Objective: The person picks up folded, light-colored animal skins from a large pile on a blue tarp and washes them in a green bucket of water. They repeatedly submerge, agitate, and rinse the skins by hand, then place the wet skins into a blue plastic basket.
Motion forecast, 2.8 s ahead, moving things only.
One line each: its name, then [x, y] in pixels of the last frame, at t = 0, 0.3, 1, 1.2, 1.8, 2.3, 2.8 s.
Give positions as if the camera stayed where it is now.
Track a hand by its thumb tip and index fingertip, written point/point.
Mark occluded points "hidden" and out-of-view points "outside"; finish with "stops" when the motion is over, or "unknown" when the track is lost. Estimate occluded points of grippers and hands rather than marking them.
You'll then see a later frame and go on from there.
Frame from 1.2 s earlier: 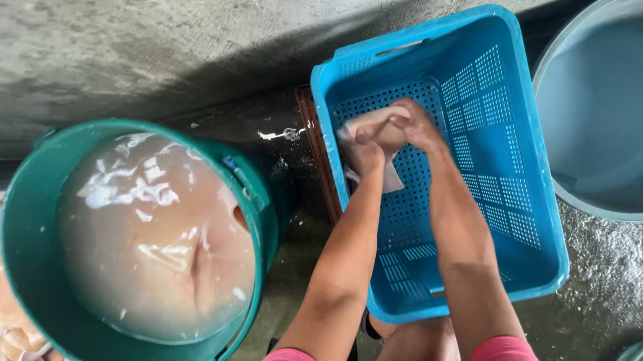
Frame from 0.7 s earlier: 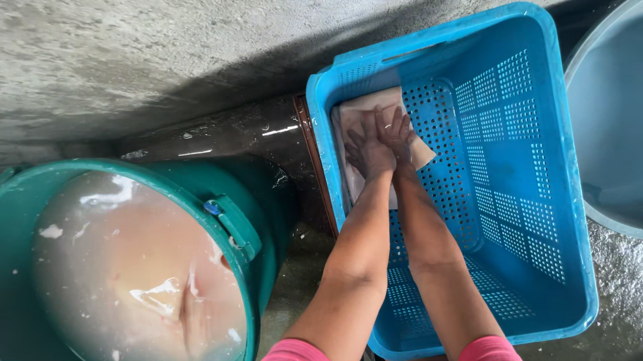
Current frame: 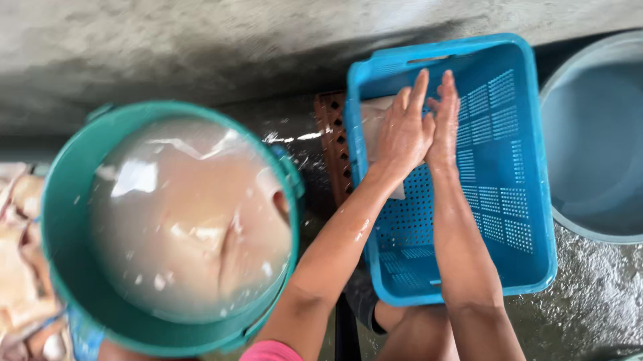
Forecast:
large cream animal skin: [203, 233] [203, 233] [219, 218] [221, 218] [231, 224] [218, 201] [208, 216]
left hand: [432, 115]/[423, 69] [341, 148]/[316, 96] [205, 211]/[191, 201] [194, 212]/[193, 196] [203, 208]/[220, 206] [164, 204]/[179, 195] [192, 207]/[192, 200]
right hand: [447, 94]/[452, 73] [338, 141]/[361, 103] [200, 212]/[216, 173] [211, 206]/[220, 181] [210, 198]/[205, 187] [266, 173]/[263, 148] [235, 218]/[224, 200]

